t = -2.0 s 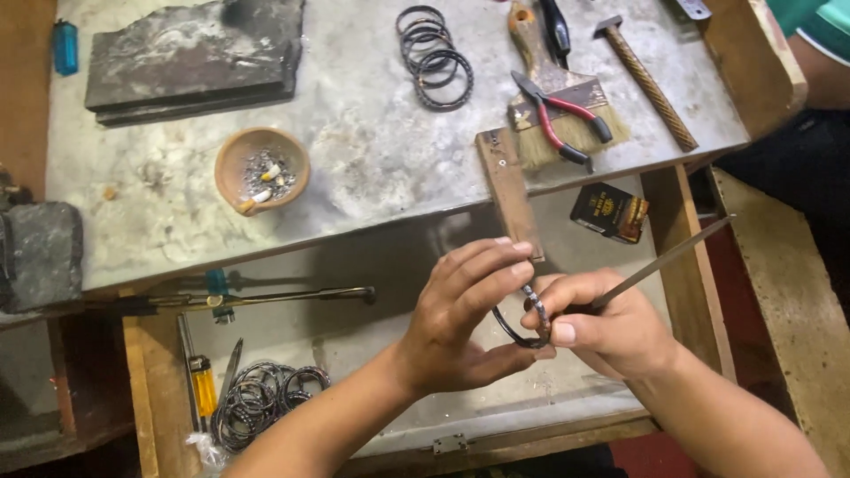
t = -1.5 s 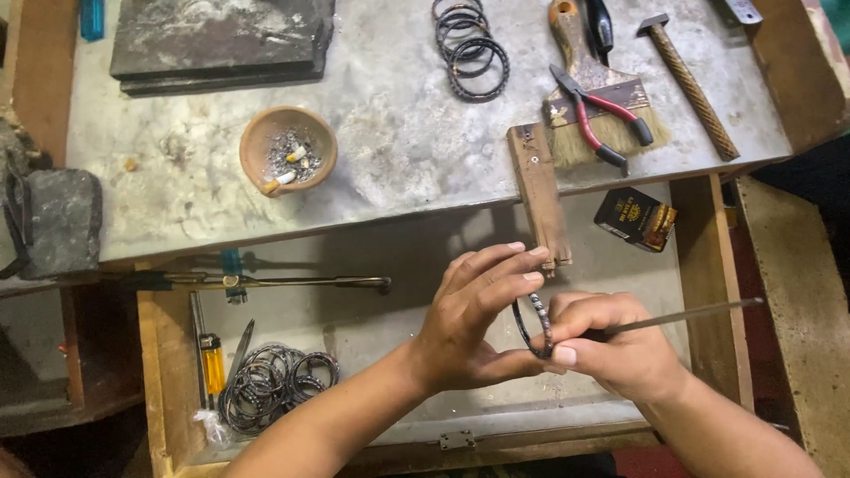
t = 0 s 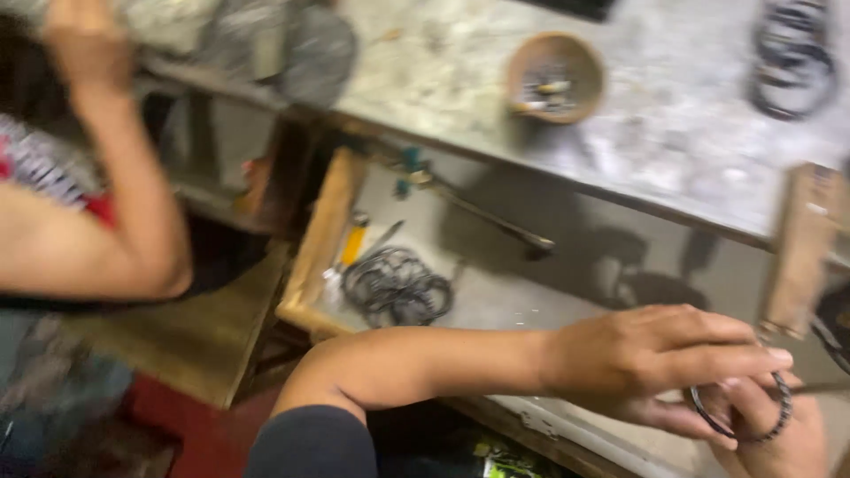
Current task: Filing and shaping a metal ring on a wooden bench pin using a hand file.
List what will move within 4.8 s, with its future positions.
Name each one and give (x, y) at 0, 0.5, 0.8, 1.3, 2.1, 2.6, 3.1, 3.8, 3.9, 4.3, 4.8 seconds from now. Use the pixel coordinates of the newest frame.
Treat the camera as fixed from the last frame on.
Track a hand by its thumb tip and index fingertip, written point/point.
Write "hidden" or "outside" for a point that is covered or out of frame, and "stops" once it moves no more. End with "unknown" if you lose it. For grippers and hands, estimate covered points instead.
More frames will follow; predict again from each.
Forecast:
flat metal hand file: (817, 390) (754, 362) (808, 380) (823, 383) outside outside outside outside outside (830, 390) (821, 373)
dark patterned metal bangle: (741, 402) (427, 296) hidden hidden hidden hidden hidden hidden hidden hidden hidden
dark patterned metal bangle: (792, 85) (792, 85) (792, 85) (832, 91) outside (811, 336) (828, 372) (834, 361) (833, 353) (805, 347) (804, 342)
left hand: (718, 437)/(768, 361) (437, 332)/(393, 243) (516, 264)/(505, 211) (791, 106)/(804, 117) (814, 326)/(823, 328) (775, 324)/(782, 301) (806, 389)/(817, 384) (803, 390)/outside (808, 396)/outside (795, 390)/outside (799, 383)/outside
right hand: (721, 385)/(729, 405) (704, 343)/(690, 350) (729, 366)/(719, 374) (733, 371)/(708, 384) outside/(834, 355) (837, 387)/(797, 369) (833, 376)/(821, 347) outside outside (843, 406)/outside (822, 382)/(820, 381)

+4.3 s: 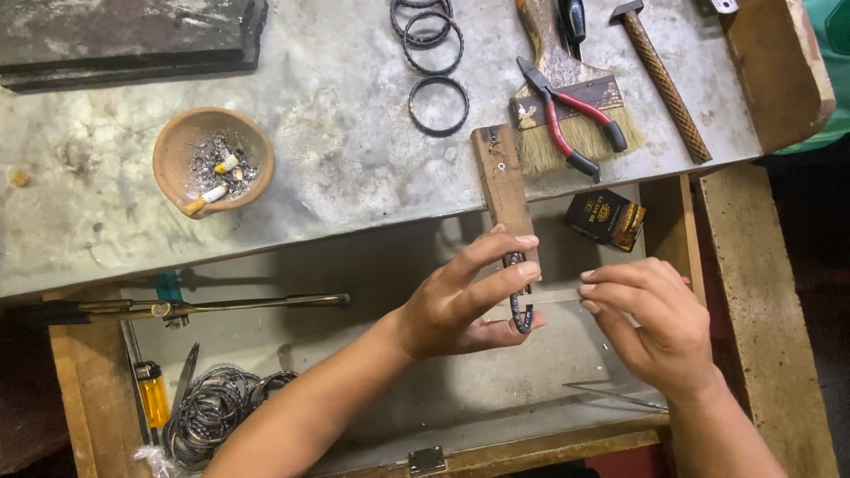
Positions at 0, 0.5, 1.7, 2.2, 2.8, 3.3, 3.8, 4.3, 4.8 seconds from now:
flat metal hand file: (574, 293) (564, 282) (579, 273) (572, 270) (578, 264) (560, 285) (563, 274) (590, 262) (587, 261)
dark patterned metal bangle: (519, 292) (504, 294) (497, 295) (497, 297) (490, 293) (504, 292) (512, 294) (533, 294) (533, 295)
left hand: (540, 323)/(530, 274) (537, 318)/(531, 272) (537, 321)/(522, 265) (536, 318)/(534, 268) (534, 320)/(520, 261) (536, 317)/(526, 265) (536, 318)/(536, 268) (535, 315)/(559, 268) (538, 315)/(560, 270)
right hand: (587, 300)/(585, 290) (569, 288)/(565, 291) (577, 275)/(587, 270) (573, 269)/(576, 264) (582, 264)/(587, 261) (554, 294)/(565, 285) (550, 295)/(561, 287) (581, 272)/(591, 272) (584, 264)/(594, 262)

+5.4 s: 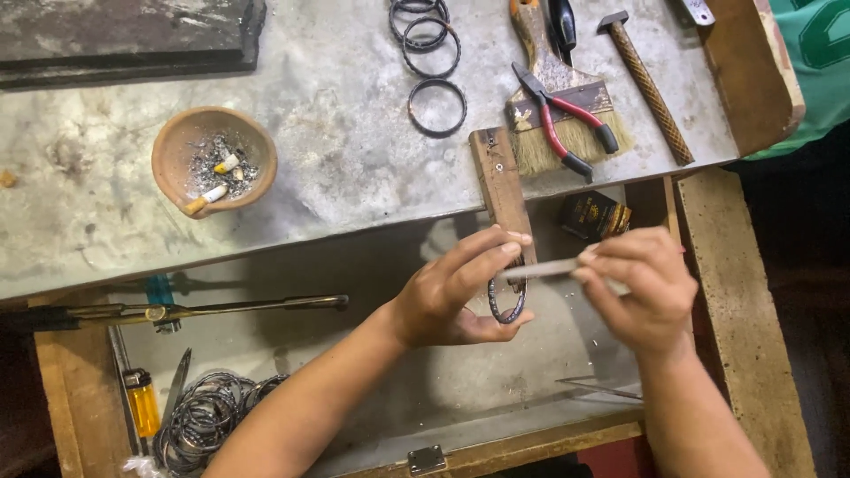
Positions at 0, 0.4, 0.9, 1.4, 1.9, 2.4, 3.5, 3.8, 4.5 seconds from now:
flat metal hand file: (574, 266) (558, 277) (569, 297) (615, 296) (594, 260) (567, 273) (546, 289) (572, 273) (555, 279)
dark patterned metal bangle: (506, 284) (507, 284) (533, 303) (563, 322) (522, 283) (511, 286) (509, 288) (513, 289) (506, 287)
left hand: (538, 312)/(528, 250) (534, 309)/(527, 251) (552, 330)/(525, 264) (548, 365)/(581, 301) (538, 322)/(525, 263) (532, 308)/(513, 270) (531, 309)/(510, 274) (534, 307)/(515, 277) (533, 307)/(507, 273)
right hand: (577, 268)/(583, 264) (561, 280)/(565, 276) (546, 336)/(541, 290) (568, 298)/(551, 311) (614, 271)/(600, 255) (574, 274)/(571, 266) (553, 292)/(551, 284) (578, 274)/(573, 266) (564, 277)/(562, 275)

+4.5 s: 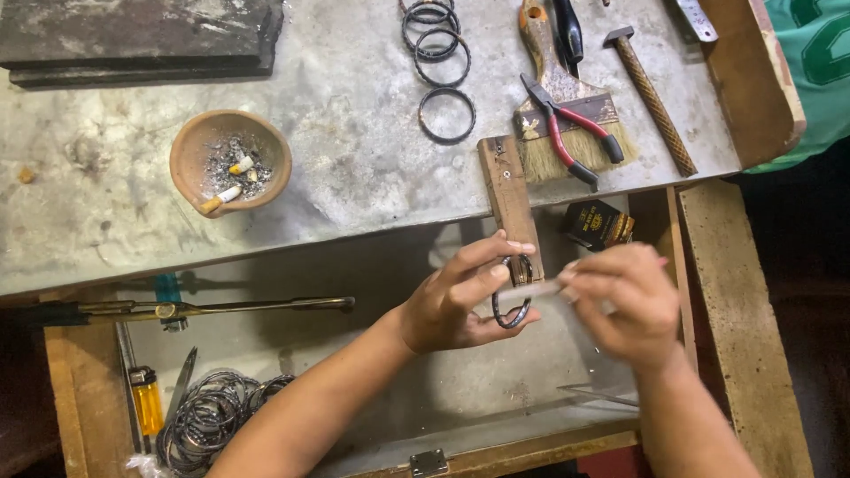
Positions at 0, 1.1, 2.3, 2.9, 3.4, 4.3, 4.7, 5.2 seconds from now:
flat metal hand file: (558, 285) (571, 294) (567, 281) (607, 251) (614, 257) (619, 271) (626, 277) (597, 285)
dark patterned metal bangle: (511, 291) (542, 296) (535, 296) (509, 279) (526, 291) (536, 300) (540, 302) (548, 369)
left hand: (536, 312)/(513, 277) (543, 304)/(565, 284) (540, 304)/(557, 291) (541, 318)/(498, 259) (554, 331)/(514, 269) (554, 328)/(552, 266) (553, 337)/(557, 271) (586, 410)/(573, 321)
right hand: (567, 284)/(565, 282) (554, 291)/(553, 295) (562, 289)/(562, 285) (620, 256)/(611, 246) (571, 304)/(566, 292) (574, 310)/(558, 308) (576, 318)/(562, 310) (563, 328)/(544, 326)

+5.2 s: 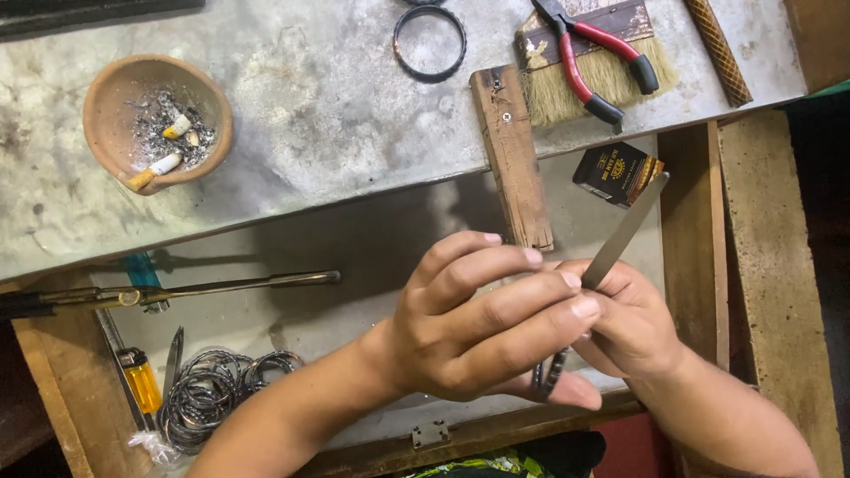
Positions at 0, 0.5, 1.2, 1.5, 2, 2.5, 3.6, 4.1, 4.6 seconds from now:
flat metal hand file: (614, 250) (627, 241) (637, 304) (671, 259) (698, 268) (595, 295) (575, 370) (573, 373) (575, 378)
dark patterned metal bangle: (551, 356) (542, 333) (556, 312) (555, 286) (562, 311) (592, 323) stops
left hand: (594, 416)/(580, 311) (581, 395)/(555, 306) (532, 304)/(550, 292) (536, 301)/(544, 287) (567, 363)/(559, 349) (554, 381)/(566, 363) (559, 374)/(556, 348) (555, 374)/(571, 347) (555, 378)/(578, 361)
right hand: (571, 301)/(549, 298) (580, 295)/(560, 290) (574, 319)/(564, 325) (605, 290)/(582, 247) (671, 280)/(638, 282) (620, 338)/(563, 301) (589, 366)/(546, 341) (585, 368)/(549, 340) (591, 373)/(552, 351)

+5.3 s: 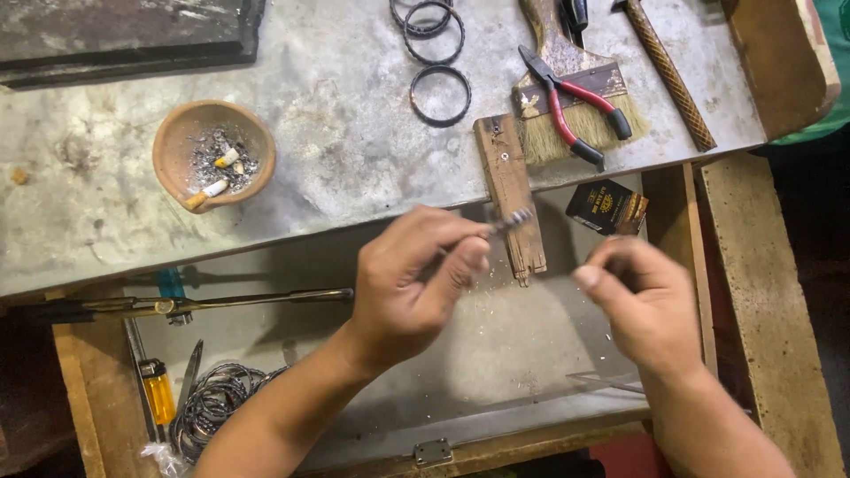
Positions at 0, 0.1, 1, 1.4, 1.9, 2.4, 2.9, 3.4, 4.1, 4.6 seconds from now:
flat metal hand file: (624, 272) (667, 277) (652, 298) (641, 298) (649, 257) (631, 238) (609, 249) (571, 249) (563, 271) (561, 264)
dark patterned metal bangle: (494, 227) (527, 271) (541, 316) (544, 328) (311, 408) (311, 408) (311, 408) (311, 408) hidden hidden
dark patterned metal bangle: (440, 96) (440, 96) (440, 96) (440, 96) (440, 96) (454, 154) (545, 287) (537, 281) (527, 276) (520, 277)
left hand: (481, 252)/(490, 250) (516, 281)/(522, 271) (518, 305)/(546, 310) (529, 298)/(539, 302) (372, 277)/(370, 230) (469, 161)/(469, 166) (519, 330)/(524, 304) (526, 315)/(557, 268) (542, 304)/(533, 259) (542, 304)/(520, 257)
right hand: (578, 274)/(589, 279) (598, 294)/(591, 270) (569, 289)/(551, 267) (562, 289)/(554, 267) (589, 268)/(579, 244) (594, 260)/(581, 233) (563, 273)/(550, 267) (547, 260)/(540, 257) (564, 282)/(563, 262) (557, 277)/(563, 259)

